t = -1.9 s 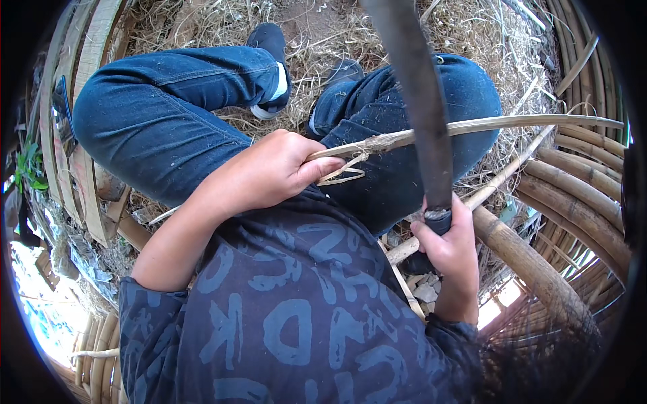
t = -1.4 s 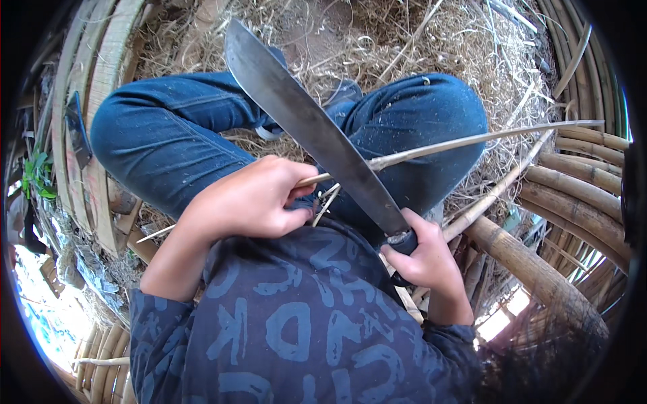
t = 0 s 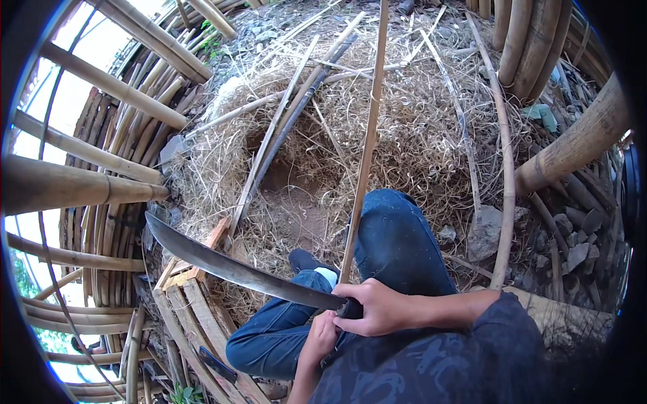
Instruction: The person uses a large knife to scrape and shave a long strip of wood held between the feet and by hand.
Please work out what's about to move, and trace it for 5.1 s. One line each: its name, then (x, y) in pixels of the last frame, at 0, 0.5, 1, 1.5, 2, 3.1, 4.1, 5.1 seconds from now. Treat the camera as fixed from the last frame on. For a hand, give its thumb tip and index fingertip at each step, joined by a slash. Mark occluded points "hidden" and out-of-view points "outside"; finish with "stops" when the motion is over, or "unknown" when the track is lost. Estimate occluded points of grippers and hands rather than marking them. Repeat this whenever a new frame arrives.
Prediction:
machete with black handle: (258, 280) (258, 325) (291, 402) (331, 369) (286, 367) (218, 270) (268, 375) (307, 340)
long bamboo strip: (363, 182) (361, 187) (278, 243) (237, 278) (261, 281) (200, 278) (274, 333) (317, 310)
left hand: (334, 309)/(342, 321) (342, 320)/(350, 326) (323, 343)/(326, 350) (293, 362)/(305, 367) (319, 372)/(333, 380) (208, 328)/(223, 341) (313, 401)/outside (368, 377)/(365, 381)
right hand: (340, 322)/(332, 298) (349, 356)/(346, 339) (361, 373)/(350, 365) (350, 309)/(349, 308) (309, 316)/(308, 314) (204, 205)/(193, 203) (314, 338)/(300, 334) (363, 290)/(356, 283)

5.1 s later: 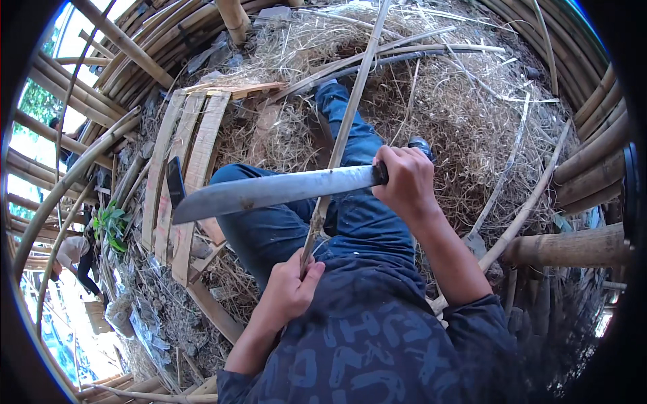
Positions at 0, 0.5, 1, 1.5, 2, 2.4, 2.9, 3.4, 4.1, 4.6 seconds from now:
machete with black handle: (298, 186) (304, 171) (285, 194) (297, 182) (441, 57) (323, 147) (347, 147) (327, 197) (421, 122) (331, 204)
long bamboo strip: (336, 160) (322, 191) (322, 171) (339, 159) (364, 165) (352, 186) (347, 200) (359, 221) (371, 220) (354, 231)
left hand: (321, 262)/(312, 267) (317, 258)/(302, 264) (315, 274)/(301, 279) (310, 258)/(300, 261) (310, 253)/(310, 254) (306, 254)/(302, 268) (311, 280)/(309, 282) (318, 276)/(312, 278) (315, 278)/(308, 282) (304, 285)/(297, 288)
right hand: (379, 178)/(383, 163) (382, 172)/(387, 162) (362, 195)/(370, 181) (376, 180)/(383, 172) (457, 122)/(461, 126) (386, 178)/(393, 174) (409, 177)/(414, 173) (390, 201)/(395, 195) (447, 166)/(454, 167) (389, 202)/(395, 195)

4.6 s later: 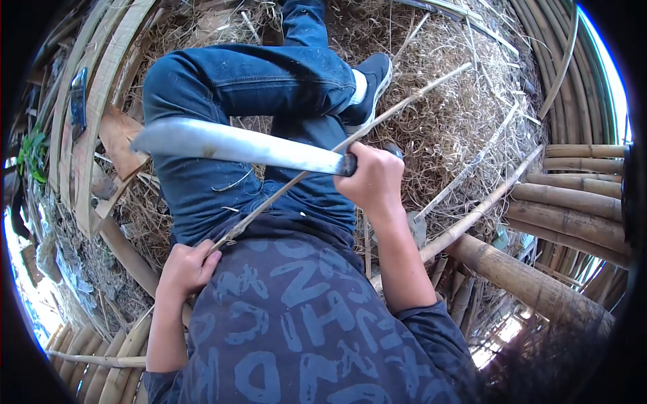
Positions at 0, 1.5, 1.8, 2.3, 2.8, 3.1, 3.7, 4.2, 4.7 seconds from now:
machete with black handle: (263, 149) (415, 63) (305, 121) (405, 71) (452, 77) (401, 95) (415, 136) (402, 152) (376, 125)
long bamboo strip: (286, 188) (277, 177) (278, 162) (287, 153) (286, 154) (269, 138) (255, 137) (255, 148) (252, 159)
left hand: (217, 255)/(208, 257) (204, 244)/(198, 248) (202, 243)/(198, 246) (202, 234)/(197, 236) (204, 231)/(198, 234) (202, 230)/(197, 235) (198, 226)/(189, 236) stops
right hand: (342, 164)/(353, 157) (423, 135)/(429, 140) (367, 152)/(376, 148) (410, 131)/(423, 133) (445, 128)/(449, 132) (393, 150)/(398, 155) (390, 137)/(390, 146) (361, 170)/(364, 181) (317, 203)/(324, 198)

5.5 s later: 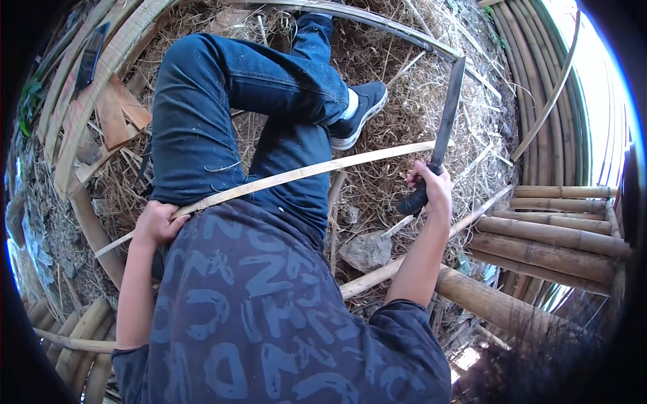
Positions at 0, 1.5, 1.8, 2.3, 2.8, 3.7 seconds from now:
machete with black handle: (444, 133) (444, 141) (416, 132) (406, 130) (403, 129) (379, 124)
long bamboo strip: (263, 184) (262, 176) (257, 164) (263, 171) (256, 172) (251, 169)
right hand: (416, 161)/(421, 164) (430, 160)/(426, 173) (399, 162)/(400, 171) (390, 165)/(392, 175) (381, 163)/(381, 173) (360, 166)/(363, 175)

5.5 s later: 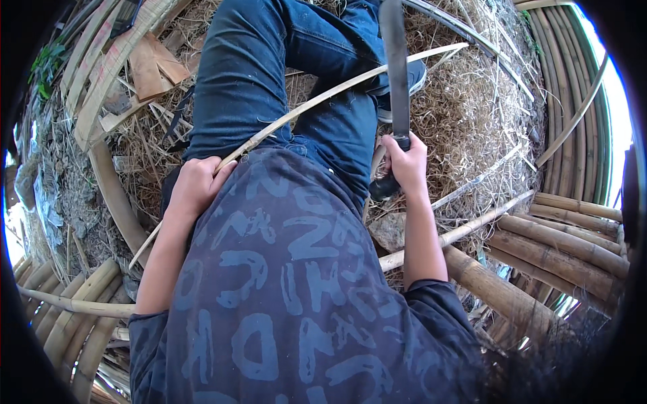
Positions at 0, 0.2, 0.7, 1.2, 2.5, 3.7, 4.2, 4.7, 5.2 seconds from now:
machete with black handle: (399, 91) (380, 97) (409, 99) (369, 111) (444, 108) (429, 110) (409, 112) (426, 111) (415, 112)
long bamboo strip: (288, 117) (285, 114) (284, 116) (285, 116) (334, 93) (364, 88) (355, 87) (363, 85) (361, 84)
left hand: (233, 163)/(216, 175) (232, 161)/(214, 174) (232, 160)/(211, 173) (231, 158)/(211, 172) (301, 117)/(273, 131) (336, 100)/(326, 106) (337, 98)/(326, 102) (343, 97)/(332, 100) (344, 96)/(333, 98)
right hand: (382, 138)/(386, 144) (372, 147)/(378, 149) (385, 148)/(388, 145) (375, 162)/(376, 158) (411, 160)/(416, 152) (412, 188)/(415, 177) (403, 192)/(406, 182) (401, 187)/(406, 177) (406, 190)/(407, 179)

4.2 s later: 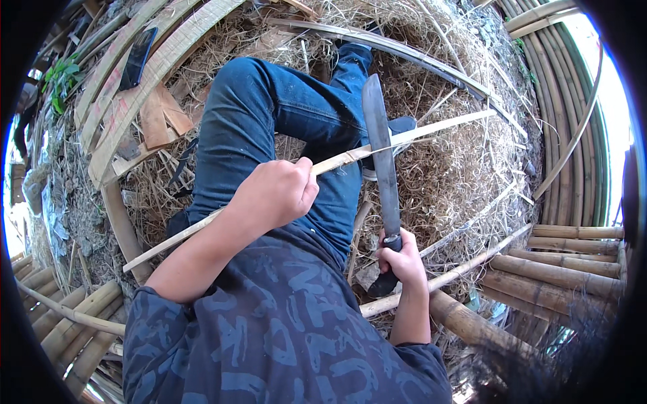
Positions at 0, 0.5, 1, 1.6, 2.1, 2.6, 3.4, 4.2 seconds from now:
machete with black handle: (386, 177) (402, 175) (391, 177) (378, 181) (380, 175) (378, 180) (380, 177) (393, 173)
left hand: (312, 176)/(303, 178) (316, 175)/(308, 177) (318, 174)/(309, 174) (319, 171)/(308, 173) (322, 171)/(310, 173) (324, 172)/(312, 176) (325, 171)/(315, 175) (329, 170)/(317, 175)
right hand: (378, 251)/(381, 242) (375, 247)/(380, 238) (379, 250)/(381, 240) (368, 252)/(371, 243) (371, 246)/(375, 236) (370, 252)/(373, 241) (370, 242)/(374, 234) (372, 233)/(375, 230)

